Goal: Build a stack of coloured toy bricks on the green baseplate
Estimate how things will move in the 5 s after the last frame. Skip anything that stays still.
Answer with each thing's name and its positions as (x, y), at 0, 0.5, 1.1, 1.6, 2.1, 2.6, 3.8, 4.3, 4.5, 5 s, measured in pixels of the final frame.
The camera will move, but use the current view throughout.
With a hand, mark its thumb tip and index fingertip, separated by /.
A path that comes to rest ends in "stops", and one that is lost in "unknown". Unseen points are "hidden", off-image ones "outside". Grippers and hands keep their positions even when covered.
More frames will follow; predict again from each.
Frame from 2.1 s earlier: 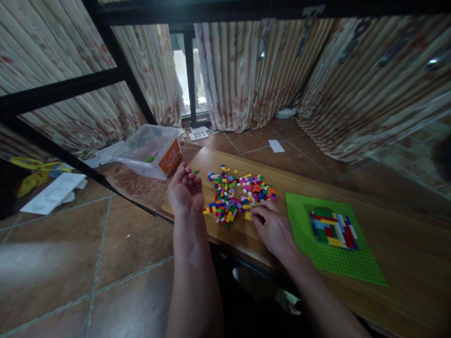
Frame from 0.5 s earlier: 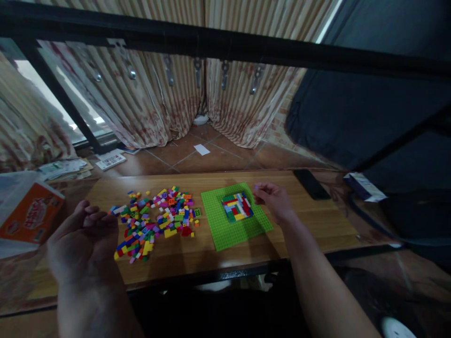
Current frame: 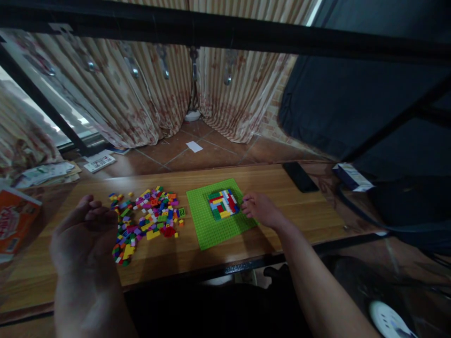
left hand: (96, 206)/(88, 201) (97, 206)/(89, 201) (98, 206)/(91, 201) (113, 201)/(108, 197) (109, 201)/(106, 198) (92, 207)/(89, 203) (84, 210)/(80, 206) (96, 206)/(93, 202) stops
right hand: (245, 205)/(243, 203) (241, 206)/(237, 205) (234, 207)/(239, 206) (230, 206)/(238, 206) unknown

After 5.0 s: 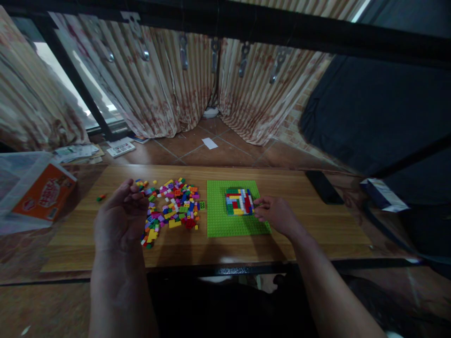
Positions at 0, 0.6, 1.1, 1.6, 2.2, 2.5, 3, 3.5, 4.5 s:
green baseplate with brick stack: (237, 207) (234, 204) (234, 205) (242, 208) (252, 212) (247, 216) (235, 214) stops
left hand: (133, 187)/(132, 183) (139, 187)/(137, 182) (145, 187)/(143, 182) (146, 186)/(147, 181) (149, 186)/(150, 181) (145, 187)/(146, 183) (127, 187)/(127, 186) (122, 190)/(122, 186) (145, 186)/(144, 182)

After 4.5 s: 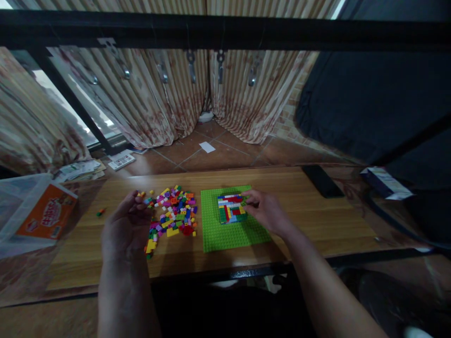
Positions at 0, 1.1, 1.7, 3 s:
small purple brick: (242, 202) (233, 210) (240, 197) hidden
left hand: (139, 198)/(137, 194) (137, 199)/(136, 195) (136, 199)/(134, 195) (122, 201)/(119, 200)
right hand: (246, 207)/(240, 198) (236, 212)/(232, 210) (240, 200)/(240, 197) (251, 183)/(248, 183)

